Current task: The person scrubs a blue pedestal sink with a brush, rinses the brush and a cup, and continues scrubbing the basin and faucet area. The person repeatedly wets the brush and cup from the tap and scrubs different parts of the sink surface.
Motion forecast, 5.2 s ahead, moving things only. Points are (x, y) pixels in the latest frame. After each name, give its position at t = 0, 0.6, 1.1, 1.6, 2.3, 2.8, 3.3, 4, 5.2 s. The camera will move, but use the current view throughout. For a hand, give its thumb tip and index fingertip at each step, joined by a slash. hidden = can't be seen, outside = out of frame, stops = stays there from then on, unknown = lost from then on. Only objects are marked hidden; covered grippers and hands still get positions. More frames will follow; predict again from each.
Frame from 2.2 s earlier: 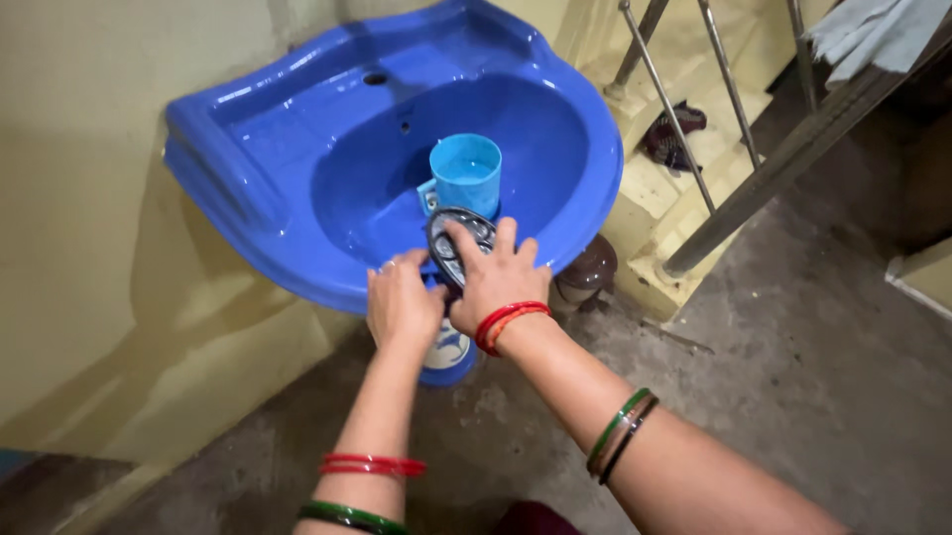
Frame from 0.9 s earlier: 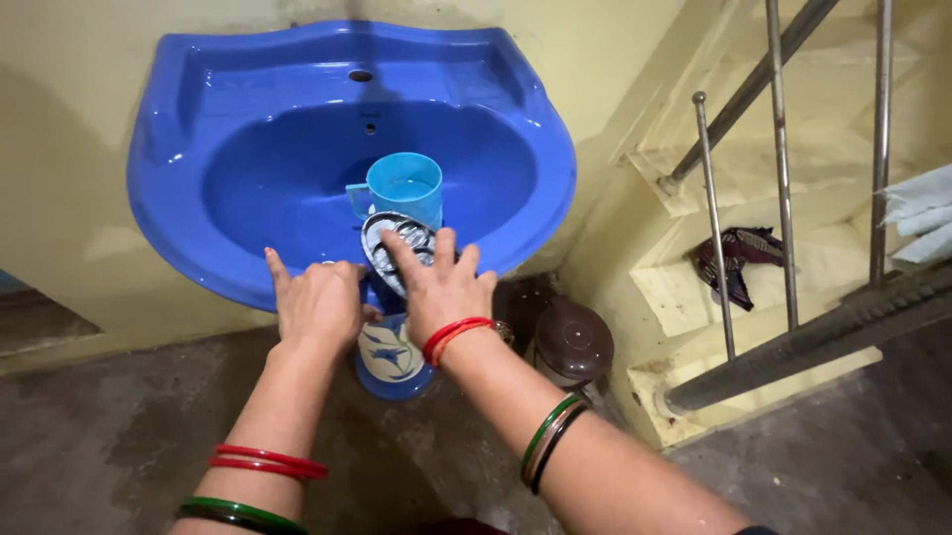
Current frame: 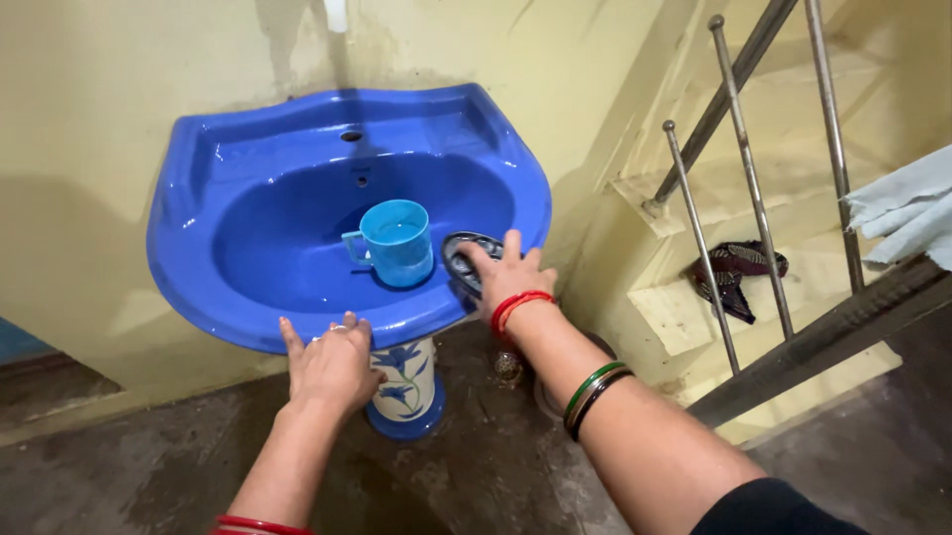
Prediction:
black scrub brush with red and white bristles: (478, 269) (434, 272) (362, 322) (381, 328) (429, 311) (352, 257) stops
light blue plastic mug: (397, 242) (397, 242) (397, 242) (397, 242) (386, 244) (391, 240) (365, 252) (287, 131) (227, 68)
left hand: (377, 378)/(360, 328) (355, 353)/(354, 332) (288, 261)/(303, 253) (272, 234)/(290, 228) (366, 271)/(383, 222) (406, 284)/(389, 252) (387, 276)/(365, 254) (308, 140)/(283, 97) (296, 131)/(309, 128)
right hand: (476, 303)/(457, 246) (428, 303)/(431, 253) (336, 327)/(365, 319) (333, 323)/(368, 298) (443, 333)/(437, 299) (436, 275)/(435, 262) (412, 256)/(390, 238) (357, 122)/(322, 111) (207, 89)/(263, 59)

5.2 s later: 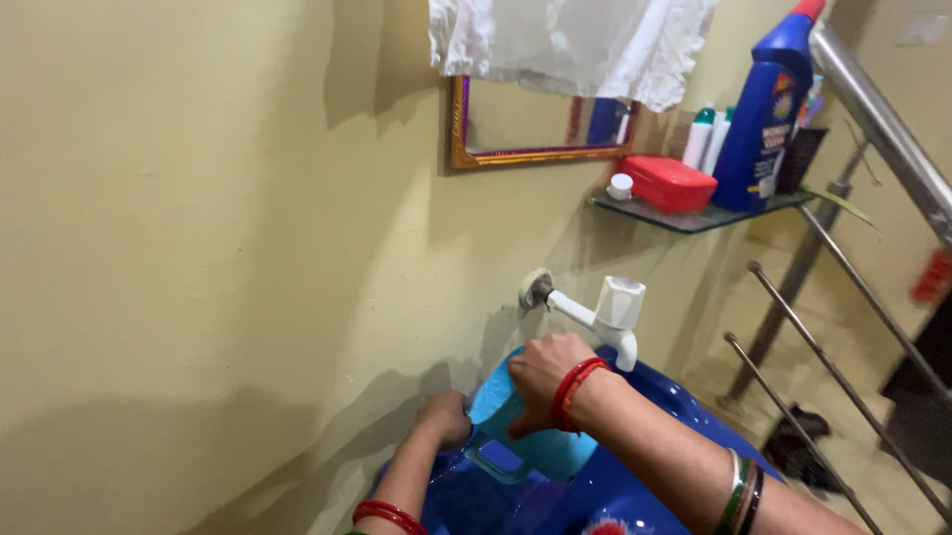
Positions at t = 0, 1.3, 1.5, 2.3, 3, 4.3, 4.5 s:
light blue plastic mug: (533, 419) (494, 502) outside outside outside (527, 507) (511, 462)
left hand: (464, 420)/(469, 411) (455, 513)/(461, 492) outside/(474, 513) outside outside outside/(449, 508) outside/(405, 477)
right hand: (514, 443)/(553, 399) outside/(505, 488) outside/(525, 521) outside outside (481, 506)/(489, 493) (456, 474)/(467, 460)

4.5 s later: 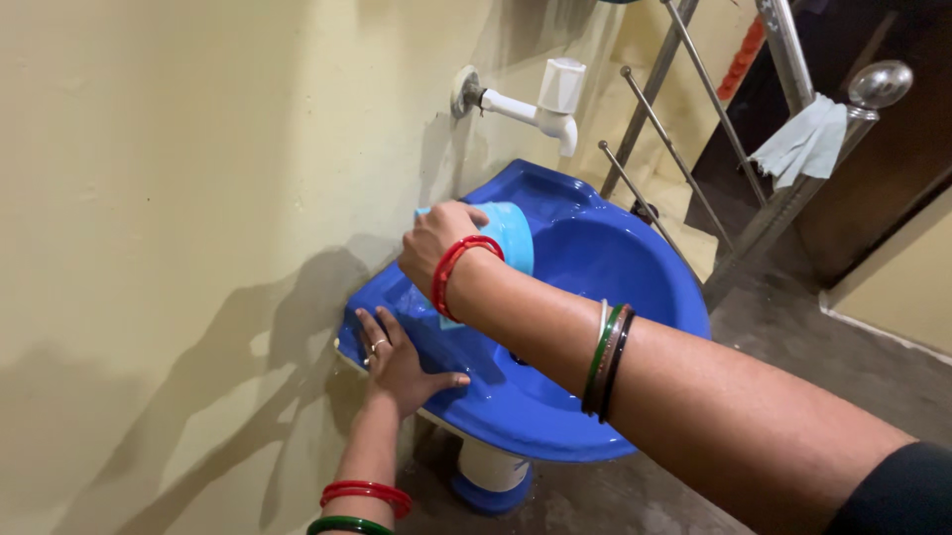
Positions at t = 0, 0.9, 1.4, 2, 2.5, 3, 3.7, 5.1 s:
light blue plastic mug: (483, 256) (551, 281) (627, 300) (570, 250) (537, 221) (537, 218) (526, 221) (527, 219)
left hand: (470, 380)/(372, 303) (513, 303)/(513, 295) (623, 284)/(562, 269) (542, 235)/(520, 238) (509, 203)/(509, 209) (508, 205)/(508, 212) (497, 214)/(497, 222) (497, 232)/(495, 234)
right hand: (442, 272)/(446, 260) (570, 313)/(573, 264) (646, 334)/(659, 300) (605, 265)/(604, 229) (510, 122)/(566, 70) (520, 96)/(554, 80) (548, 118)/(526, 80) (535, 256)/(542, 206)

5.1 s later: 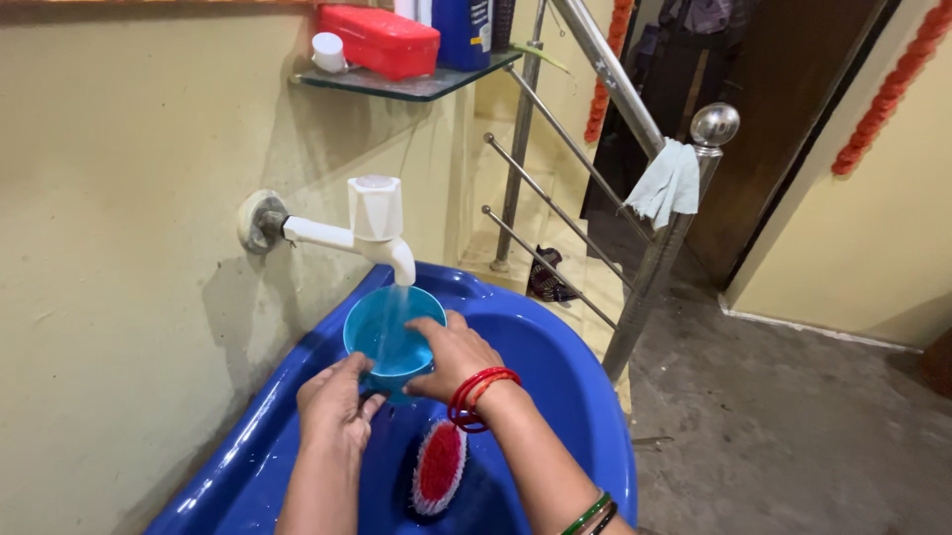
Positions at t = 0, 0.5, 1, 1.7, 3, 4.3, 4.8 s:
light blue plastic mug: (397, 340) (413, 336) (409, 337) (408, 339) (407, 321) (409, 312) (409, 320)
left hand: (365, 358)/(365, 359) (378, 333)/(370, 323) (369, 312)/(370, 312) (370, 297)/(365, 287) (364, 262)/(362, 251) (366, 250)/(369, 238) (366, 259)/(369, 246)
right hand: (408, 398)/(409, 325) (417, 369)/(436, 346) (409, 361)/(431, 334) (405, 357)/(430, 328) (402, 325)/(428, 297) (406, 312)/(432, 290) (407, 321)/(436, 297)

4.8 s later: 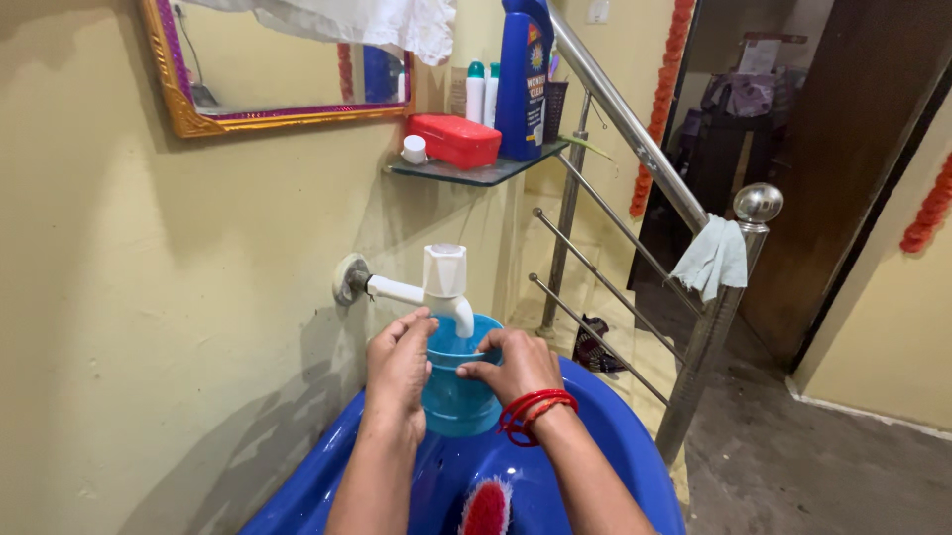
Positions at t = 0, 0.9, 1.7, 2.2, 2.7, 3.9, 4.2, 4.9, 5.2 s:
light blue plastic mug: (461, 374) (463, 379) (460, 386) (465, 389) (458, 391) (360, 485) (343, 496) (327, 501) (327, 501)
left hand: (430, 319)/(432, 309) (425, 324)/(434, 318) (413, 334)/(421, 325) (424, 333)/(433, 326) (420, 341)/(428, 332) (374, 468)/(351, 472) (394, 468)/(378, 466) (452, 367)/(454, 353) (439, 386)/(444, 371)
right hand: (460, 375)/(485, 356) (464, 378)/(489, 358) (461, 386)/(486, 368) (462, 390)/(488, 370) (455, 396)/(478, 377) (385, 503)/(390, 479) (386, 498)/(385, 454) (453, 368)/(439, 358) (436, 379)/(428, 372)

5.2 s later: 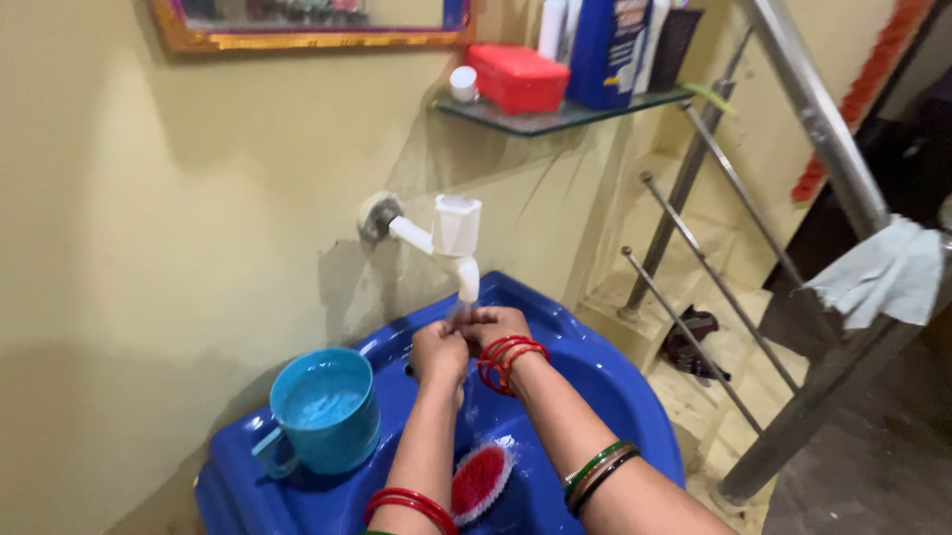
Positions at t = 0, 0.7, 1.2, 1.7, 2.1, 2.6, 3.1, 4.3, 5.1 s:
black scrub brush with red and white bristles: (478, 483) (488, 473) (482, 429) (459, 353) (459, 329) (485, 321) (478, 325) (447, 355) (502, 382)
left hand: (457, 337)/(468, 323) (478, 478)/(461, 473) (482, 421)/(484, 432) (465, 329)/(450, 304) (464, 308)/(454, 274) (491, 306)/(477, 269) (506, 340)/(456, 273) (477, 369)/(417, 312) (510, 367)/(490, 335)
right hand: (461, 329)/(456, 321) (487, 473)/(489, 480) (480, 422)/(497, 416) (462, 333)/(473, 321) (462, 308)/(475, 298) (493, 295)/(503, 295) (489, 290)/(526, 261) (438, 205)/(476, 218) (496, 339)/(477, 361)

